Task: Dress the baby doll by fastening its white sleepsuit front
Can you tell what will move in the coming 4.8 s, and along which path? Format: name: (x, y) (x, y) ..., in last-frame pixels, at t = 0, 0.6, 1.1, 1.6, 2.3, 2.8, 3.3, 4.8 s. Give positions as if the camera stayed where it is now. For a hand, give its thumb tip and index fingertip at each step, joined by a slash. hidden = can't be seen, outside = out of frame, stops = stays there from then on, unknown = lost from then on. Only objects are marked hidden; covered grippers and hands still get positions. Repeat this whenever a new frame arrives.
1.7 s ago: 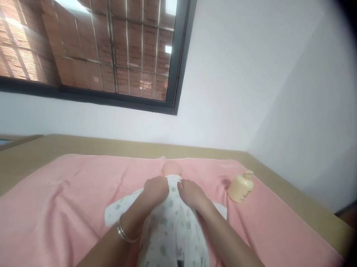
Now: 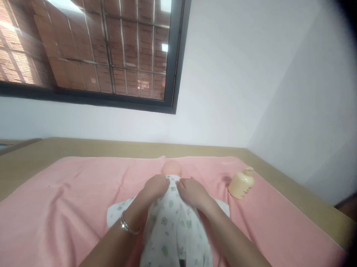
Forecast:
baby doll in white patterned sleepsuit: (175, 220) (175, 219) (174, 219) (174, 215) (175, 218) (175, 213) stops
left hand: (168, 184)/(166, 190) (171, 183)/(166, 190) (170, 179)/(167, 186) (172, 177)/(168, 187) (174, 176)/(169, 184) unknown
right hand: (179, 180)/(180, 191) (180, 181)/(181, 191) (180, 181)/(181, 190) (177, 177)/(180, 185) (178, 177)/(181, 184) (178, 177)/(180, 183) (176, 177)/(179, 187) (179, 182)/(179, 189)

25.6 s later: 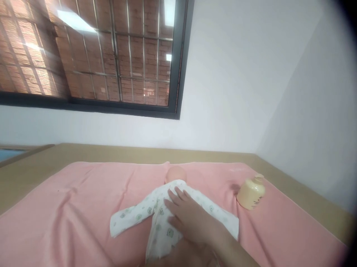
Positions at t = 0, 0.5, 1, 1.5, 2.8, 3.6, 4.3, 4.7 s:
left hand: outside/(217, 261) (215, 257)/(211, 264) (180, 198)/(183, 194) (174, 192)/(171, 197) (175, 189)/(172, 194) (174, 188)/(171, 194) (174, 189)/(173, 195) (175, 191)/(174, 197)
right hand: (172, 214)/(166, 198) (169, 212)/(163, 198) (188, 184)/(186, 188) (183, 187)/(184, 193) (185, 192)/(184, 198) (182, 187)/(183, 197) stops

